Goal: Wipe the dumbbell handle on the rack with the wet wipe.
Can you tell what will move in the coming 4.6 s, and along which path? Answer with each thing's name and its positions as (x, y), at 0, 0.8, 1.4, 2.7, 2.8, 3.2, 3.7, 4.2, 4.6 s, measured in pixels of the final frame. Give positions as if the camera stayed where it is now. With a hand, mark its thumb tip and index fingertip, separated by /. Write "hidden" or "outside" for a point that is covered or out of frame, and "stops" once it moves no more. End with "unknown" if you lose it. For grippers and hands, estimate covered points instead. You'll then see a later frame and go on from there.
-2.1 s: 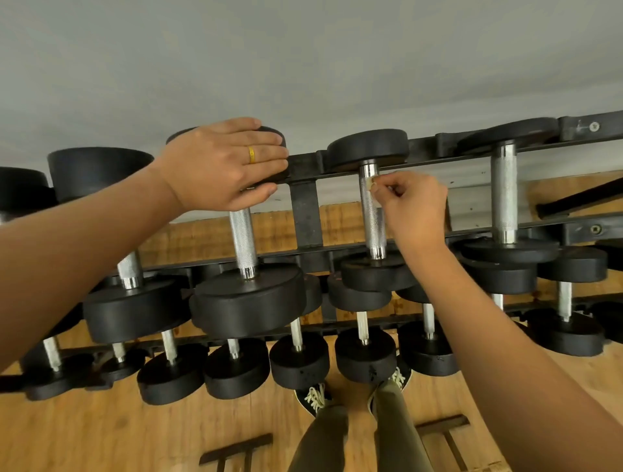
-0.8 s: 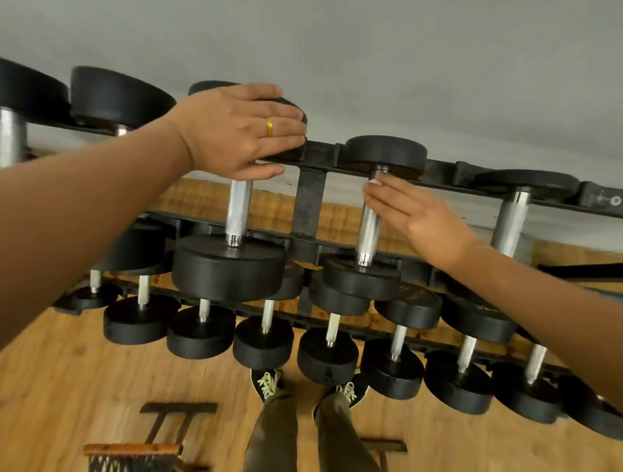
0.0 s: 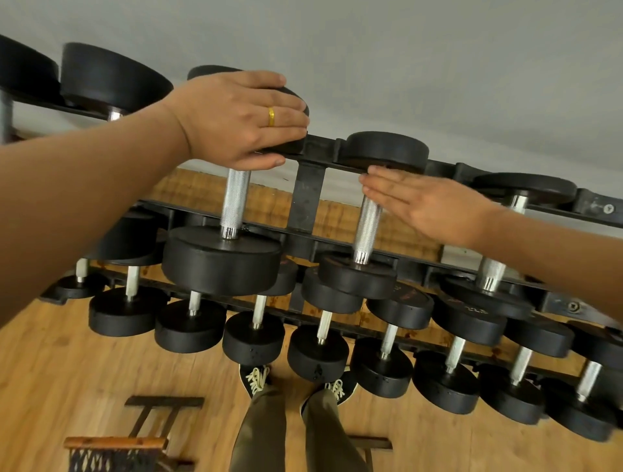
small stained wet wipe: (364, 176) hidden hidden hidden (355, 181) (364, 177) (443, 196) (537, 214) (526, 208)
left hand: (287, 150)/(305, 114) (286, 148)/(303, 113) (286, 146)/(302, 113) (285, 145)/(298, 113) (285, 144)/(300, 113) (284, 143)/(301, 114) (318, 152)/(319, 134) (428, 185)/(419, 164) (426, 179)/(429, 162)
right hand: (416, 209)/(369, 187) (375, 224)/(356, 194) (365, 225)/(355, 184) (355, 219)/(352, 184) (352, 233)/(350, 202) (411, 216)/(361, 181) (452, 215)/(450, 191) (541, 224)/(540, 205) (525, 216)/(529, 203)

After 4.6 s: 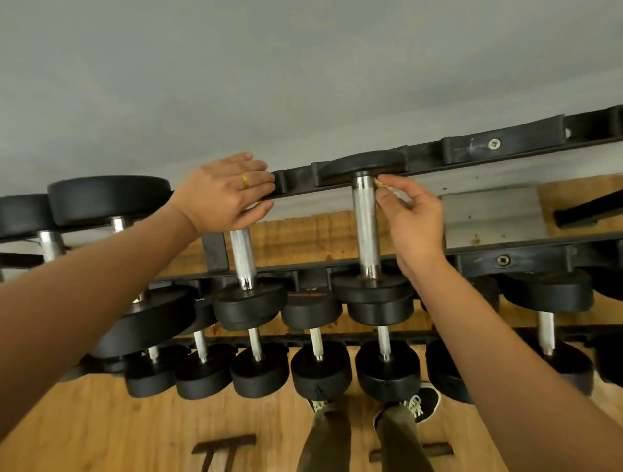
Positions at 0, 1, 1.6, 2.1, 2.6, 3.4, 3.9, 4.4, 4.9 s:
small stained wet wipe: (380, 184) (381, 188) (380, 193) (380, 210) (383, 246) (384, 260) (378, 221) (379, 222) (378, 228)
right hand: (383, 192)/(380, 178) (380, 199)/(378, 180) (380, 199)/(373, 187) (383, 212)/(375, 201) (383, 240)/(376, 229) (385, 256)/(378, 247) (379, 219)/(372, 208) (380, 219)/(375, 208) (381, 233)/(376, 221)

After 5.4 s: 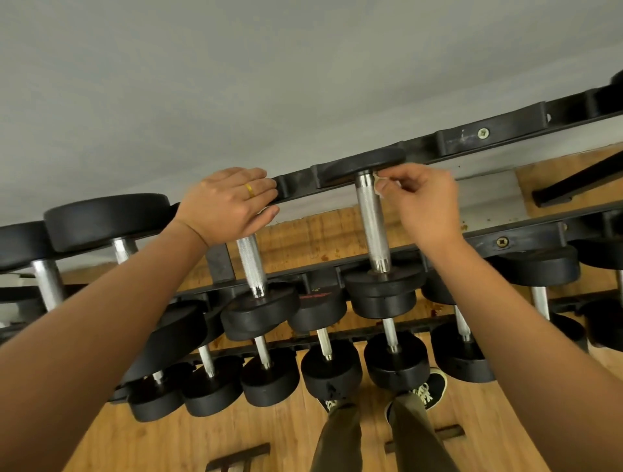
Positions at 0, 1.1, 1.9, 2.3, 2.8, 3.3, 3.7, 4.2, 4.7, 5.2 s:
small stained wet wipe: (377, 182) (379, 213) (375, 193) (371, 191) (377, 219) (384, 236) (374, 202) (373, 219) (361, 191) (366, 219)
left hand: (275, 202)/(273, 186) (274, 201)/(273, 186) (275, 200)/(273, 185) (276, 209)/(271, 186) (268, 221)/(272, 195) (268, 221)/(270, 195) stops
right hand: (380, 181)/(376, 170) (382, 215)/(379, 205) (377, 195)/(373, 186) (373, 189)/(368, 183) (378, 218)/(376, 214) (386, 230)/(381, 222) (376, 206)/(374, 195) (375, 224)/(373, 218) (383, 206)/(363, 193) (434, 232)/(369, 230)

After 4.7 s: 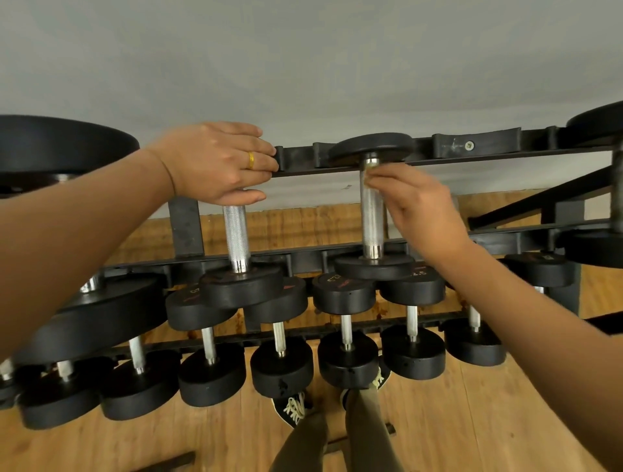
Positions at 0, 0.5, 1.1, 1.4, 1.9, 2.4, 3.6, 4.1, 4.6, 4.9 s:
small stained wet wipe: (367, 173) (362, 204) (357, 188) (356, 226) (352, 223) (354, 167) (353, 218) (350, 228) (346, 216) (351, 200)
right hand: (387, 192)/(370, 176) (425, 226)/(367, 215) (390, 229)/(361, 196) (383, 268)/(355, 235) (374, 260)/(353, 225) (371, 209)/(359, 178) (373, 258)/(348, 230) (362, 261)/(345, 233) (354, 239)/(343, 220) (359, 238)/(351, 214)

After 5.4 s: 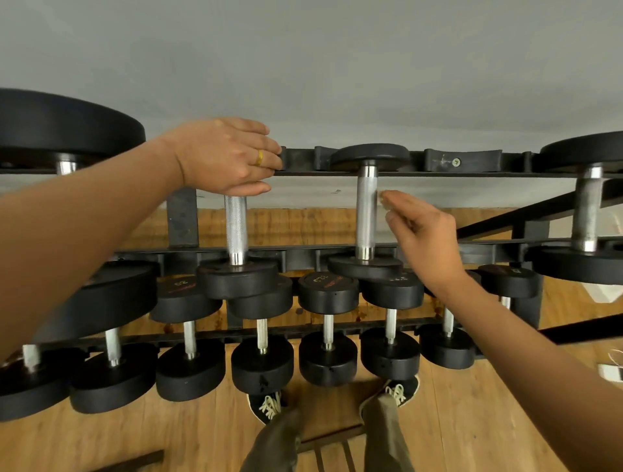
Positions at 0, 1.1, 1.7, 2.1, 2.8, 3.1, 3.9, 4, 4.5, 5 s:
small stained wet wipe: (383, 200) outside (614, 183) (598, 191) (591, 190) (590, 194) (597, 189) (595, 191) (590, 196) (598, 211)
left hand: (270, 181)/(267, 163) (483, 191)/(511, 160) (491, 173)/(503, 157) (483, 169)/(502, 154) (484, 169)/(503, 153) (485, 169)/(505, 153) stops
right hand: (394, 214)/(388, 192) outside outside/(622, 173) (602, 189)/(597, 175) (594, 184)/(590, 174) (593, 194)/(588, 176) (596, 184)/(599, 169) (596, 187)/(595, 172) (594, 190)/(577, 175) (591, 199)/(593, 187)

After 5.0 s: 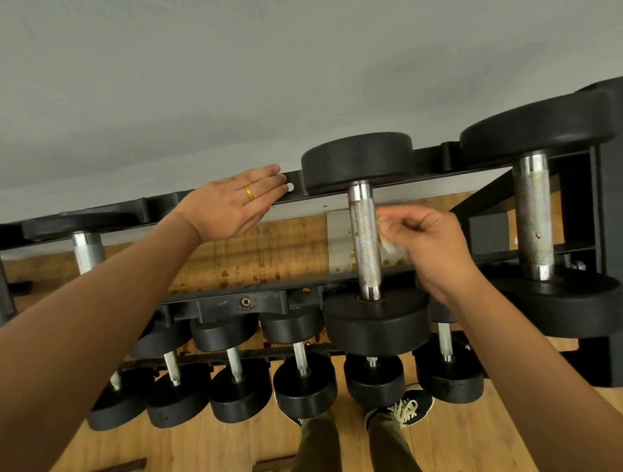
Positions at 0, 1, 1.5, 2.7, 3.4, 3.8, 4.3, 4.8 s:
small stained wet wipe: (389, 239) (385, 248) (380, 206) (392, 265) (379, 210) (379, 243) (382, 276) (380, 286)
right hand: (381, 223)/(375, 207) (385, 247)/(376, 232) (380, 199)/(378, 183) (382, 245)/(377, 232) (374, 196)/(376, 184) (375, 231)/(374, 223) (375, 266)/(375, 264) (376, 283)/(376, 281)

